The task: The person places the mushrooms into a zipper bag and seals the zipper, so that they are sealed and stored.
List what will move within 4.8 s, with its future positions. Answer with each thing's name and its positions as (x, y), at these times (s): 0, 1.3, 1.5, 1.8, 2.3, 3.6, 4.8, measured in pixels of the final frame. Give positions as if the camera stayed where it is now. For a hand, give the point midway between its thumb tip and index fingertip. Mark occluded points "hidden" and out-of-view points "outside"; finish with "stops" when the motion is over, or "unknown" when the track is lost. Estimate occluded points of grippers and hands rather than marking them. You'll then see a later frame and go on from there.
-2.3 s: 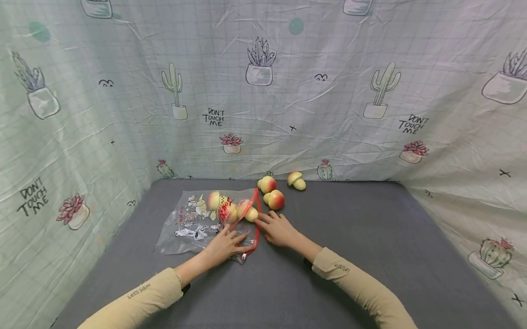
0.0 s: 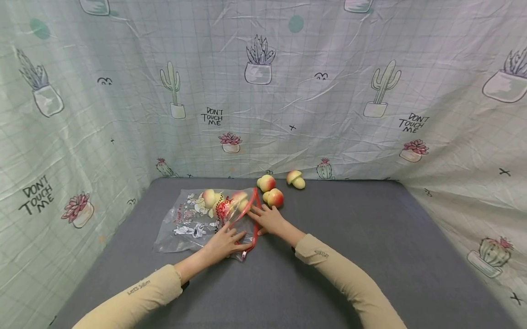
right hand: (250, 224) (251, 226) (253, 227) (260, 222) (267, 211) (270, 190) (268, 199)

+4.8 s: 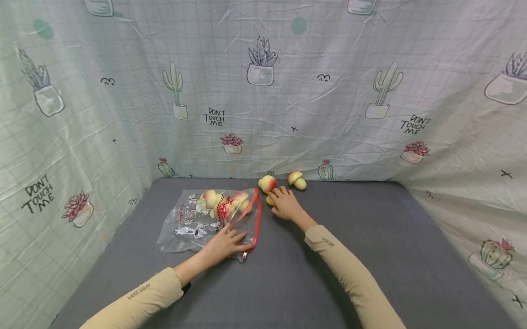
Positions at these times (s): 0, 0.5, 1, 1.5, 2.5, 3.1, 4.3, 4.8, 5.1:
red-capped yellow toy mushroom: (274, 200) (276, 204) (277, 205) (278, 205) (283, 207) (283, 211) (280, 215) (276, 217) (273, 219)
left hand: (242, 248) (242, 248) (242, 247) (242, 248) (242, 249) (243, 249) (238, 256) (243, 262) (245, 262)
right hand: (269, 200) (273, 205) (274, 205) (274, 205) (277, 208) (276, 212) (278, 215) (275, 217) (272, 220)

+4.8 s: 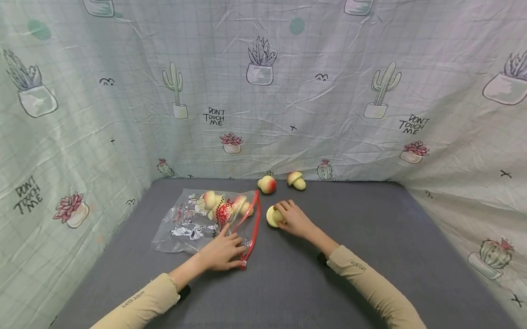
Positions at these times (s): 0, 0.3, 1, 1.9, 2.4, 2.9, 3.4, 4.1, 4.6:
red-capped yellow toy mushroom: (275, 217) (272, 218) (265, 223) (258, 226) (255, 227) (254, 228) (253, 227) stops
right hand: (274, 217) (271, 219) (265, 224) (257, 227) (254, 229) (258, 228) (257, 229) (253, 229) (252, 229)

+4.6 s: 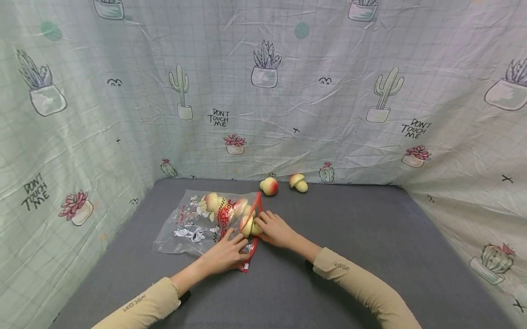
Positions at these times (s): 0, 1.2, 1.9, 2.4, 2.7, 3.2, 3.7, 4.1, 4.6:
red-capped yellow toy mushroom: (251, 227) (249, 226) (247, 225) (243, 223) (242, 222) (240, 222) stops
right hand: (254, 230) (260, 239) (257, 238) (255, 236) (253, 236) (248, 236) stops

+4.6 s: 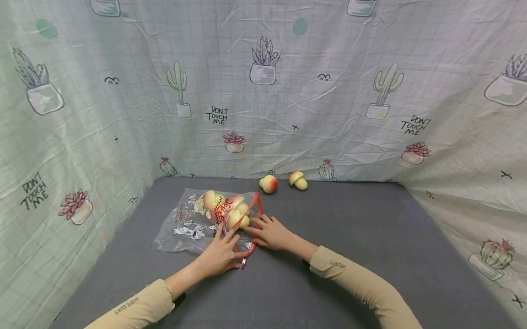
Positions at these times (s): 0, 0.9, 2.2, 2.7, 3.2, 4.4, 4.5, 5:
right hand: (245, 236) (240, 234) (265, 225) (278, 218) (292, 206) (293, 181) stops

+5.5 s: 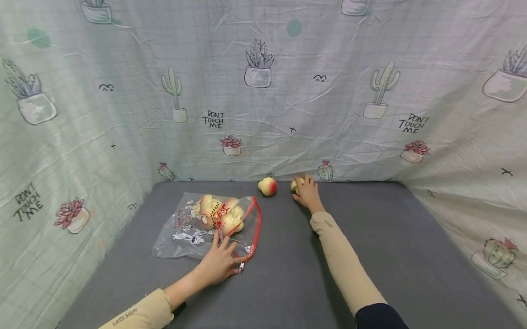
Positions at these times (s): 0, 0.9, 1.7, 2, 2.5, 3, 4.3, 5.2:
red-capped yellow toy mushroom: (298, 186) (298, 189) (300, 193) (301, 197) (298, 204) (295, 206) (276, 221) (258, 229)
right hand: (293, 186) (295, 193) (298, 197) (299, 200) (296, 207) (291, 211) (276, 222) (258, 230)

